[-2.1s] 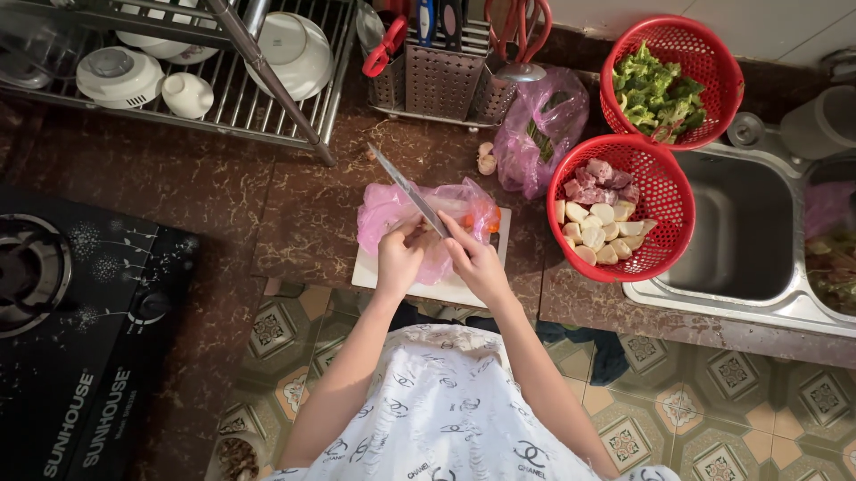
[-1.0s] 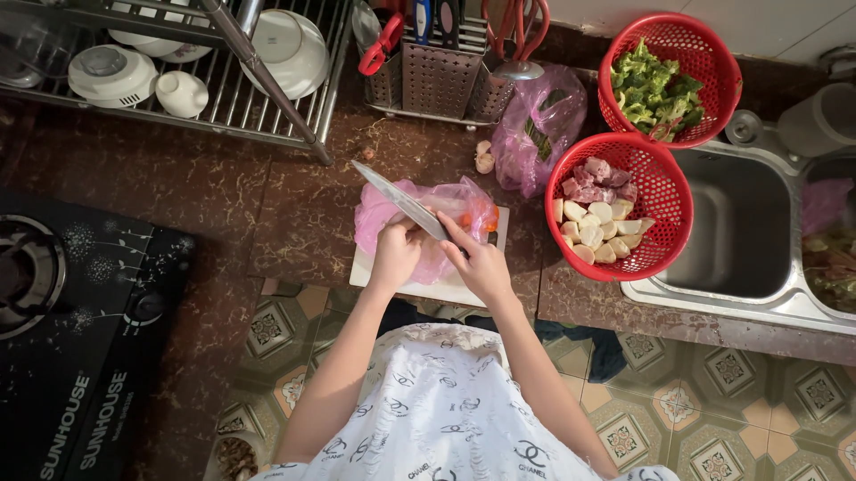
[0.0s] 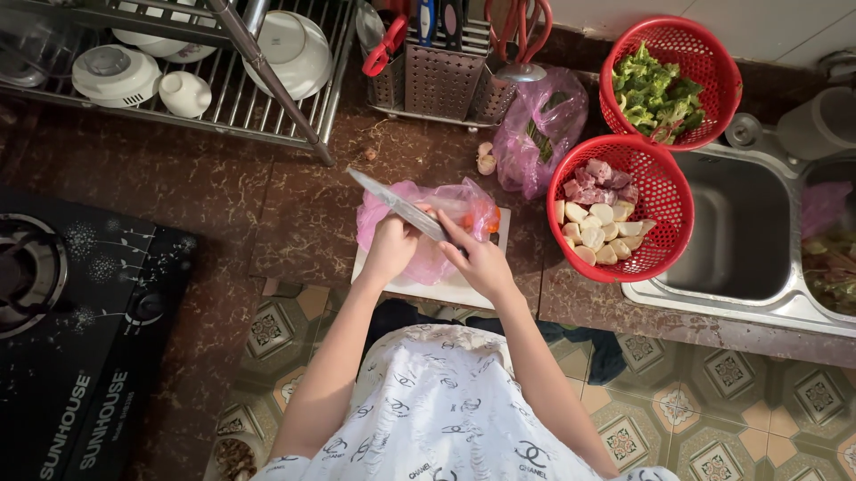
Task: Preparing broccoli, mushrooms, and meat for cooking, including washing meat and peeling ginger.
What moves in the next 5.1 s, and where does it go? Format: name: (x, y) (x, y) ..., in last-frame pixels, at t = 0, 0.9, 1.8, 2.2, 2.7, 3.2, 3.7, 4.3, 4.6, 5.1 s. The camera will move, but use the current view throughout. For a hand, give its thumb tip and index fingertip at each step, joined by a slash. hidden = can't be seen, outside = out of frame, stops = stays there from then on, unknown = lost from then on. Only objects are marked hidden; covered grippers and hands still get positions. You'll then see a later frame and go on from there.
large steel kitchen knife: (416, 216) (459, 207) (456, 202) (436, 204) (469, 198) (499, 195) (526, 215) (514, 223) (435, 232) (429, 208)
small garlic clove: (426, 216) (426, 214) (426, 214) (425, 209) (438, 217) (455, 228) (435, 239) (434, 219) (447, 222) hidden
left hand: (423, 227)/(427, 209) (423, 221)/(426, 206) (426, 222)/(427, 205) (429, 218)/(425, 202) (428, 221)/(432, 212) (450, 232)/(456, 224) (434, 234)/(438, 235) (424, 219)/(437, 214) (439, 226)/(446, 218) (436, 216)/(445, 207)
right hand: (440, 248)/(440, 211) (471, 221)/(461, 238) (467, 225)/(453, 205) (455, 234)/(453, 209) (444, 228)/(483, 183) (460, 237)/(509, 190) (505, 260)/(546, 224) (506, 268)/(533, 231) (464, 264)/(470, 218) (454, 247)/(458, 207)

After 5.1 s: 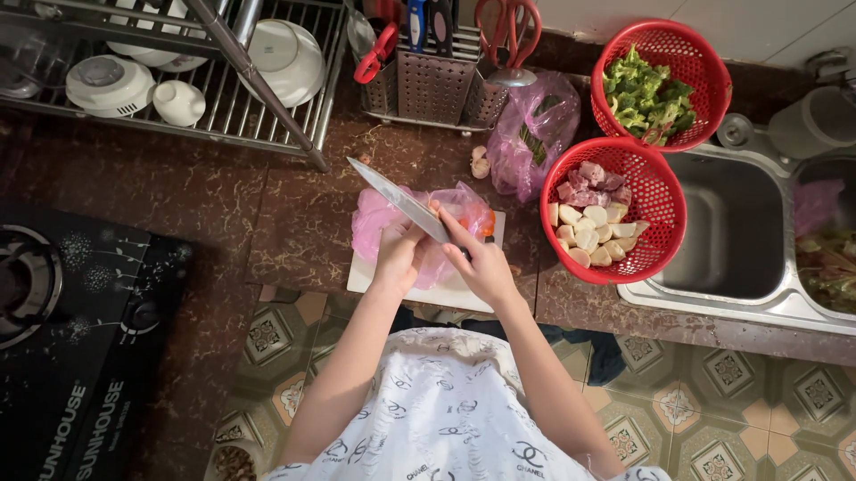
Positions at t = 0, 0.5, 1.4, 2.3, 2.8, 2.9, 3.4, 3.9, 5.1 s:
large steel kitchen knife: (415, 211) (413, 211) (439, 211) (413, 213) (405, 216) (407, 215) (444, 203) (407, 212) (424, 207)
left hand: (423, 218)/(433, 209) (424, 221)/(432, 214) (398, 220)/(412, 215) (413, 220)/(421, 210) (414, 222)/(419, 213) (416, 224)/(420, 215) (409, 216)/(421, 208) stops
right hand: (442, 249)/(444, 209) (442, 244)/(445, 215) (453, 226)/(447, 218) (435, 244)/(429, 210) (429, 246)/(430, 212) (430, 244)/(433, 212) (459, 224)/(445, 221) (431, 244)/(429, 209) (444, 232)/(441, 216)

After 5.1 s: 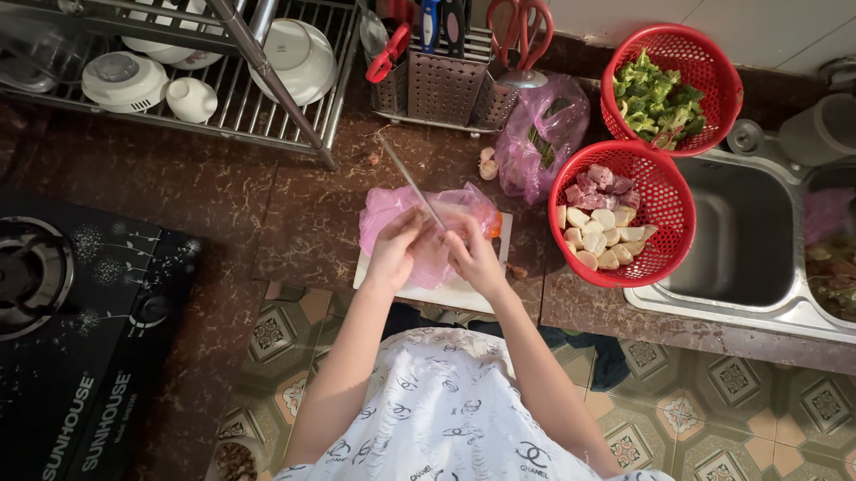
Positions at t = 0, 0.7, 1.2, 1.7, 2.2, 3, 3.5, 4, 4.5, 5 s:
large steel kitchen knife: (429, 208) (420, 208) (440, 205) (442, 210) (438, 212) (455, 216) (455, 212) (416, 221) (429, 217) (438, 211)
left hand: (416, 220)/(424, 209) (421, 230)/(427, 212) (420, 222)/(432, 210) (421, 227)/(432, 213) (430, 233)/(424, 209) (425, 227)/(434, 222) (430, 235)/(433, 226) (425, 230)/(428, 224) (424, 236)/(431, 229) (415, 221)/(418, 210)
right hand: (449, 234)/(446, 217) (440, 239)/(440, 213) (459, 226)/(443, 226) (458, 231)/(446, 213) (453, 234)/(436, 229) (473, 221)/(455, 254) (468, 219)/(460, 247) (440, 245)/(438, 216) (445, 238)/(439, 219) (452, 230)/(449, 230)

